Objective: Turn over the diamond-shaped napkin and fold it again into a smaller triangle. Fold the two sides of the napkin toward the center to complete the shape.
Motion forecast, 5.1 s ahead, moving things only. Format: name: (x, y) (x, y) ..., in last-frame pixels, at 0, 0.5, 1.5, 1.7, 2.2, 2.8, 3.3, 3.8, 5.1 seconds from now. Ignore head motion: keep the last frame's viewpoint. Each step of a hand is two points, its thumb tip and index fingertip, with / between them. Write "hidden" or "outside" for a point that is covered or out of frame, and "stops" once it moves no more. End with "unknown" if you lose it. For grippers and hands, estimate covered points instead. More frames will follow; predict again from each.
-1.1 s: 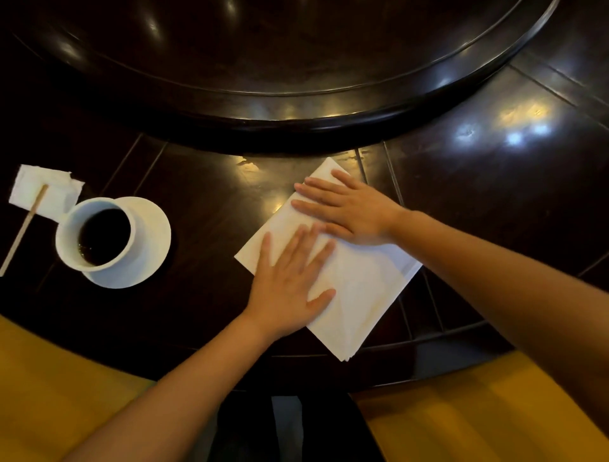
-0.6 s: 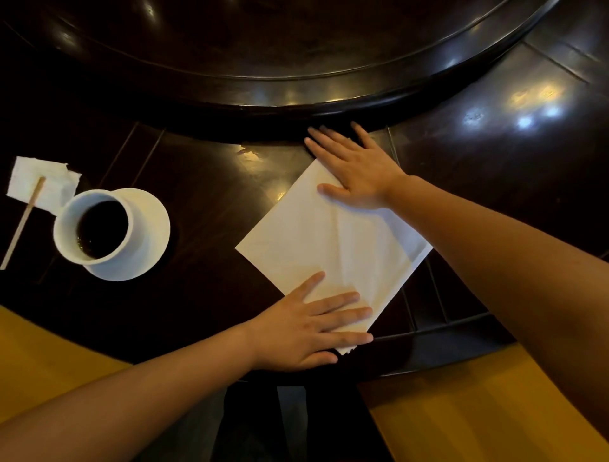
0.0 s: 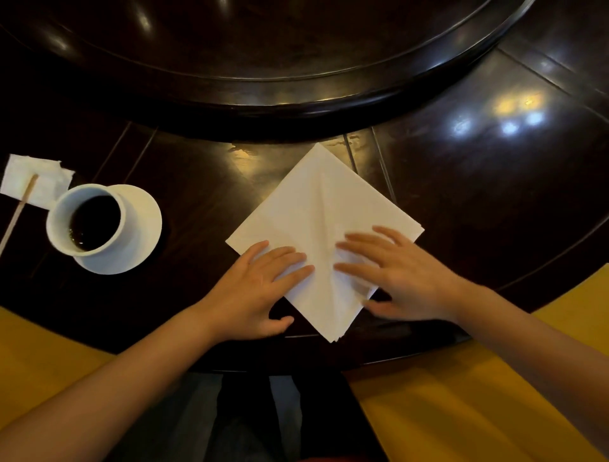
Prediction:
white folded napkin: (324, 238) (326, 235) (315, 251) (318, 239) (318, 238) (317, 238) stops
left hand: (292, 316)/(307, 264) (291, 281)/(305, 264) (256, 279)/(261, 273) (256, 248)/(261, 243) (264, 232)/(262, 230) (326, 224)/(327, 187) (323, 223)/(323, 187) (299, 206)/(290, 167) (335, 227)/(312, 184)
right hand: (357, 302)/(335, 260) (361, 291)/(348, 278) (372, 285)/(368, 279) (368, 251)/(366, 246) (361, 232)/(364, 231) (365, 229)/(370, 222) (361, 249)/(383, 218) (309, 230)/(313, 195) (380, 237)/(395, 223)

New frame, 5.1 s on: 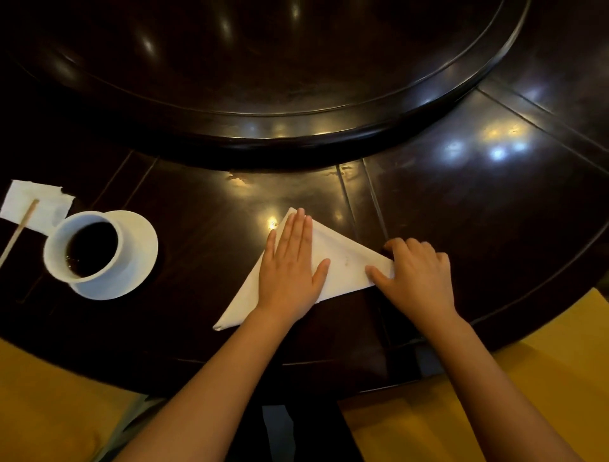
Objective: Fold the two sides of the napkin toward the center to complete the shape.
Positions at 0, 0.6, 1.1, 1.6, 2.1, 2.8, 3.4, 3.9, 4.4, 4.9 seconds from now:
white folded napkin: (306, 268) (286, 271) (295, 270) (280, 270) (278, 272) (271, 275) stops
left hand: (327, 254)/(305, 213) (321, 258)/(293, 212) (257, 200)/(282, 222) (288, 210)/(283, 221) (278, 224)/(282, 218) (269, 281)/(265, 245) (290, 311)/(270, 270) (266, 359)/(260, 308) (285, 347)/(271, 304) (227, 341)/(214, 303)
right hand: (371, 264)/(385, 251) (321, 267)/(326, 275) (349, 252)/(354, 251) (260, 295)/(265, 298) (229, 319)/(235, 312) (275, 275)/(286, 242) (276, 275)/(266, 230) (282, 279)/(262, 238) (284, 291)/(257, 269) (228, 288)/(200, 269)

